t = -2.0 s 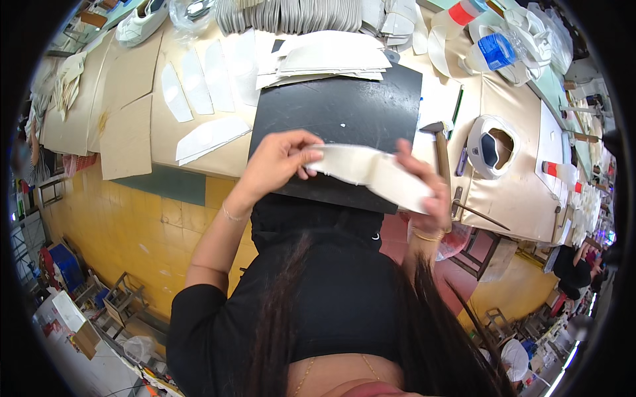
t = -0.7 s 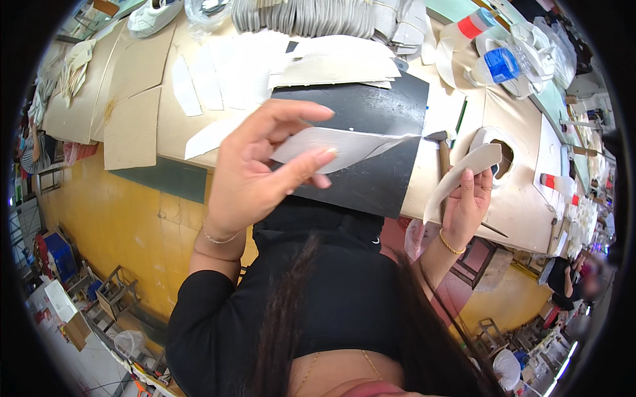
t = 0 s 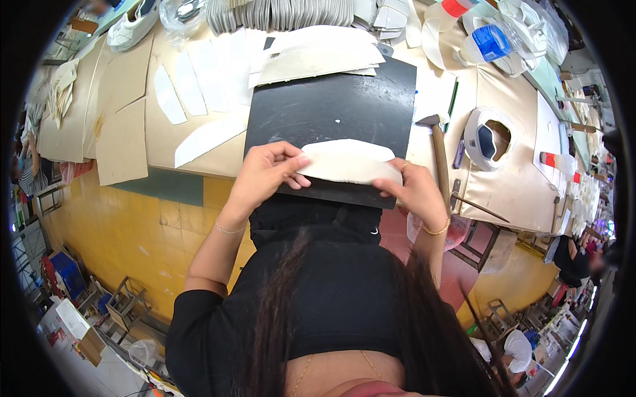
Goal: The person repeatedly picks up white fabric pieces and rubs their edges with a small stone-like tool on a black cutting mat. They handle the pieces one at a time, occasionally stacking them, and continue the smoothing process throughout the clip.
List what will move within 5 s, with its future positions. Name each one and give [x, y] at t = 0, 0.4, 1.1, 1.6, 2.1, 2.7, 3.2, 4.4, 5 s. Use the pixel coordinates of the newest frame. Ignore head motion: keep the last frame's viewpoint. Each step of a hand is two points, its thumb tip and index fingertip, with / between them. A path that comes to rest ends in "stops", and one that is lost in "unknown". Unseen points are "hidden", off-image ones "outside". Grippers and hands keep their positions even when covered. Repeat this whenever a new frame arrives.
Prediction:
cream fabric piece: [348, 167] [347, 156] [348, 156] [344, 156] [346, 157] [360, 153] [359, 153] [401, 162] [418, 195]
light gray curved piece: [346, 146] hidden hidden hidden hidden [319, 174] [325, 163] hidden hidden
light gray curved piece: [209, 138] [209, 138] [209, 138] [209, 138] [209, 138] [209, 138] [209, 138] [207, 135] [343, 169]
left hand: [306, 155]/[306, 162] [306, 151]/[299, 160] [308, 151]/[298, 161] [299, 158]/[278, 169] [299, 160]/[276, 166] [317, 157]/[318, 158] [320, 154]/[319, 156] [192, 148]/[180, 147] [315, 164]/[313, 150]
right hand: [375, 180]/[380, 173] [390, 160]/[391, 172] [390, 159]/[392, 171] [379, 156]/[390, 138] [376, 184]/[397, 150] [323, 175]/[336, 171] [340, 173]/[348, 177] [415, 156]/[423, 135] [423, 184]/[424, 168]

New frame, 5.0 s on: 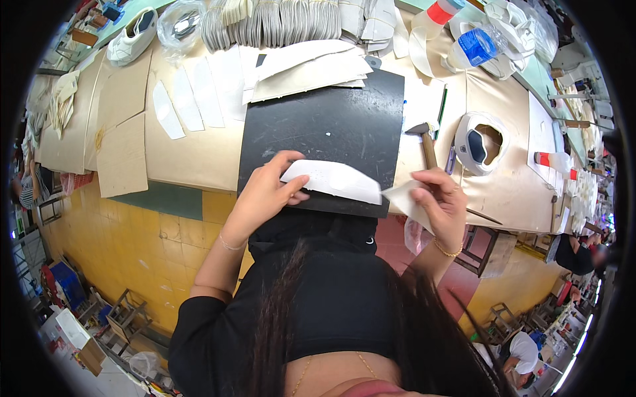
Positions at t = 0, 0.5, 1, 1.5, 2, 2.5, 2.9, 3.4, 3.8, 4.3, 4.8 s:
cream fabric piece: [407, 201] [331, 190] [331, 179] [330, 179] [321, 177] [332, 180] [333, 185] [344, 185] [305, 57] [298, 64] [298, 64]
light gray curved piece: [333, 180] [327, 167] hidden hidden hidden hidden hidden hidden hidden hidden hidden
bundle of cream fabric pieces: [237, 10] [237, 10] [237, 10] [237, 10] [237, 10] [237, 10] [237, 10] [237, 10] [237, 10] [237, 10] outside
left hand: [307, 176]/[304, 163] [293, 183]/[289, 187] [293, 170]/[282, 169] [293, 170]/[283, 169] [284, 170]/[267, 166] [291, 170]/[282, 150] [309, 188]/[303, 163] [323, 187]/[324, 173] [285, 70]/[271, 53] outside [255, 1]/outside
right hand: [412, 190]/[412, 175] [369, 202]/[374, 199] [368, 183]/[374, 194] [368, 186]/[376, 196] [344, 184]/[353, 163] [380, 212]/[407, 183] [349, 195]/[363, 162] [363, 179]/[365, 159] [367, 154]/[368, 137] [247, 14]/[277, 2] [250, 14]/[266, 8]

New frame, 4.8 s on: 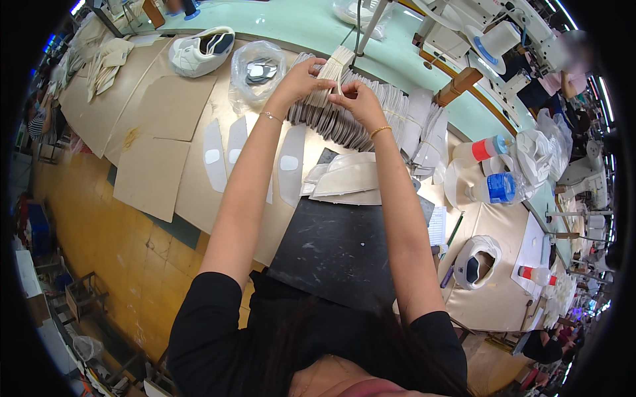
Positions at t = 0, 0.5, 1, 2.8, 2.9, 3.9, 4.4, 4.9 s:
cream fabric piece: hidden hidden [403, 170] [344, 271] [346, 269] [372, 267] [377, 283] [362, 280]
cream fabric piece: hidden hidden hidden [519, 256] [519, 259] [440, 234] stops
left hand: [337, 84]/[327, 63] [332, 79]/[337, 60] [372, 150]/[374, 130] [332, 274]/[336, 261] [333, 274]/[338, 258] [365, 288]/[373, 262] [357, 287]/[375, 275] [352, 285]/[366, 259]
right hand: [327, 96]/[341, 93] [347, 96]/[348, 93] [401, 208]/[411, 197] [522, 273]/[518, 277] [520, 269]/[517, 274] [374, 275]/[393, 254] [382, 282]/[400, 275] [364, 305]/[369, 308]

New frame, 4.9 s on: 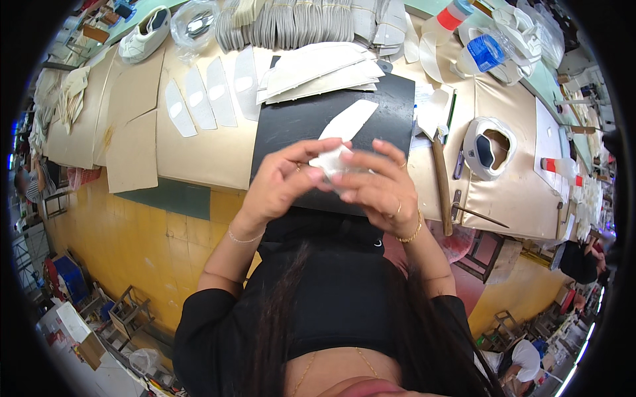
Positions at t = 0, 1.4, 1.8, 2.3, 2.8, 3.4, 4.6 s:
light gray curved piece: [245, 83] [245, 83] [245, 83] [245, 83] [248, 83] [265, 102] [343, 161]
cream fabric piece: [332, 162] [341, 158] [347, 151] [355, 166] [344, 189] [339, 187] [343, 179]
cream fabric piece: [348, 121] [348, 121] [348, 121] [340, 117] [334, 116] stops
left hand: [320, 170]/[331, 137] [333, 177]/[333, 150] [330, 168]/[332, 149] [323, 150]/[326, 126] [255, 93]/[233, 89] [273, 107]/[272, 73] [311, 174]/[305, 163]
right hand: [348, 196]/[351, 196] [436, 241]/[439, 235] [386, 248]/[386, 248] [382, 157]/[386, 138] [367, 173]/[365, 172] [378, 177]/[366, 171] [375, 174]/[379, 178]

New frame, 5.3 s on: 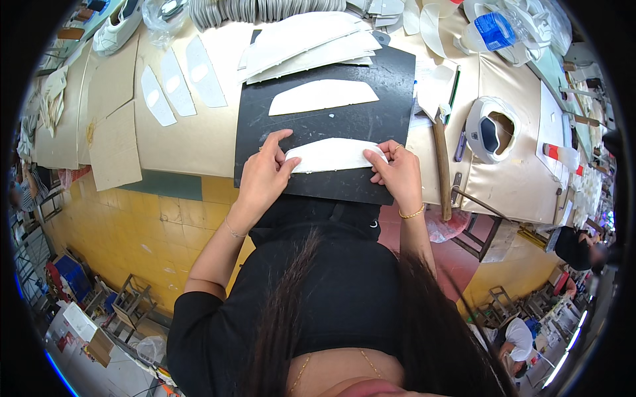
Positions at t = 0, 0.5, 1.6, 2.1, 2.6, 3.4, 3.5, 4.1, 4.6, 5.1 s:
light gray curved piece: [204, 71] [204, 71] [204, 71] [204, 71] [205, 78] [344, 174] [341, 171] hidden hidden hidden
cream fabric piece: [334, 156] [334, 155] [337, 154] [344, 112] [304, 25] stops
cream fabric piece: [434, 90] [434, 90] [434, 90] [452, 103] [438, 146] [428, 178] [417, 177] [338, 164] stops
left hand: [296, 160]/[288, 133] [296, 159]/[289, 130] [309, 170]/[297, 146] [322, 117]/[316, 95] [222, 94]/[199, 93] [316, 184]/[330, 168] [312, 179]/[319, 158] [300, 158]/[289, 159] stops
right hand: [368, 151]/[372, 155] [367, 151]/[373, 155] [426, 151]/[444, 127] [455, 113]/[466, 109] [452, 131]/[466, 116] [442, 155]/[448, 138] [420, 160]/[425, 143] [376, 177]/[379, 172] [378, 173]/[386, 162] [376, 172]/[383, 160]

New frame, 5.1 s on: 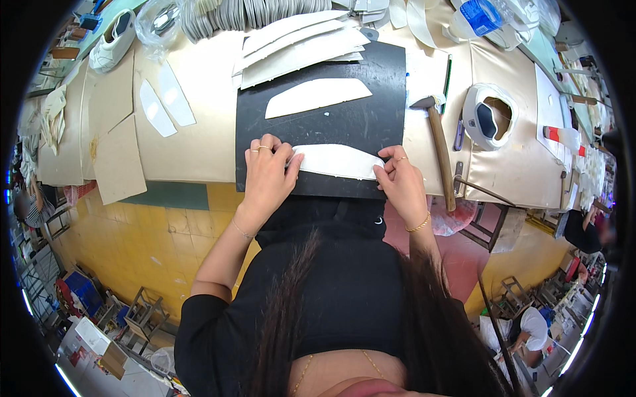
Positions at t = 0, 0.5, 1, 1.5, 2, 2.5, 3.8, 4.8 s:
light gray curved piece: [175, 94] [175, 94] [175, 94] [175, 94] [175, 94] [193, 132] stops
light gray curved piece: [155, 109] [155, 109] [155, 109] [155, 109] [155, 109] [169, 128] [328, 150] hidden
cream fabric piece: [336, 161] [346, 162] [334, 161] [332, 149] [290, 36] stops
cream fabric piece: [318, 96] [318, 96] [318, 96] [313, 98] [338, 117] [369, 159] [330, 178] [335, 152]
left hand: [299, 158]/[288, 158] [282, 156]/[268, 152] [298, 161]/[284, 147] [301, 151]/[302, 138] [184, 76]/[156, 82] [179, 135]/[167, 124] [304, 171]/[304, 170] [297, 149]/[288, 163]
right hand: [375, 168]/[382, 155] [285, 186]/[284, 144] [392, 175]/[415, 145] [354, 109]/[356, 82] [377, 136]/[388, 138] [425, 156]/[414, 154] [351, 176]/[354, 163] [373, 153]/[381, 163]

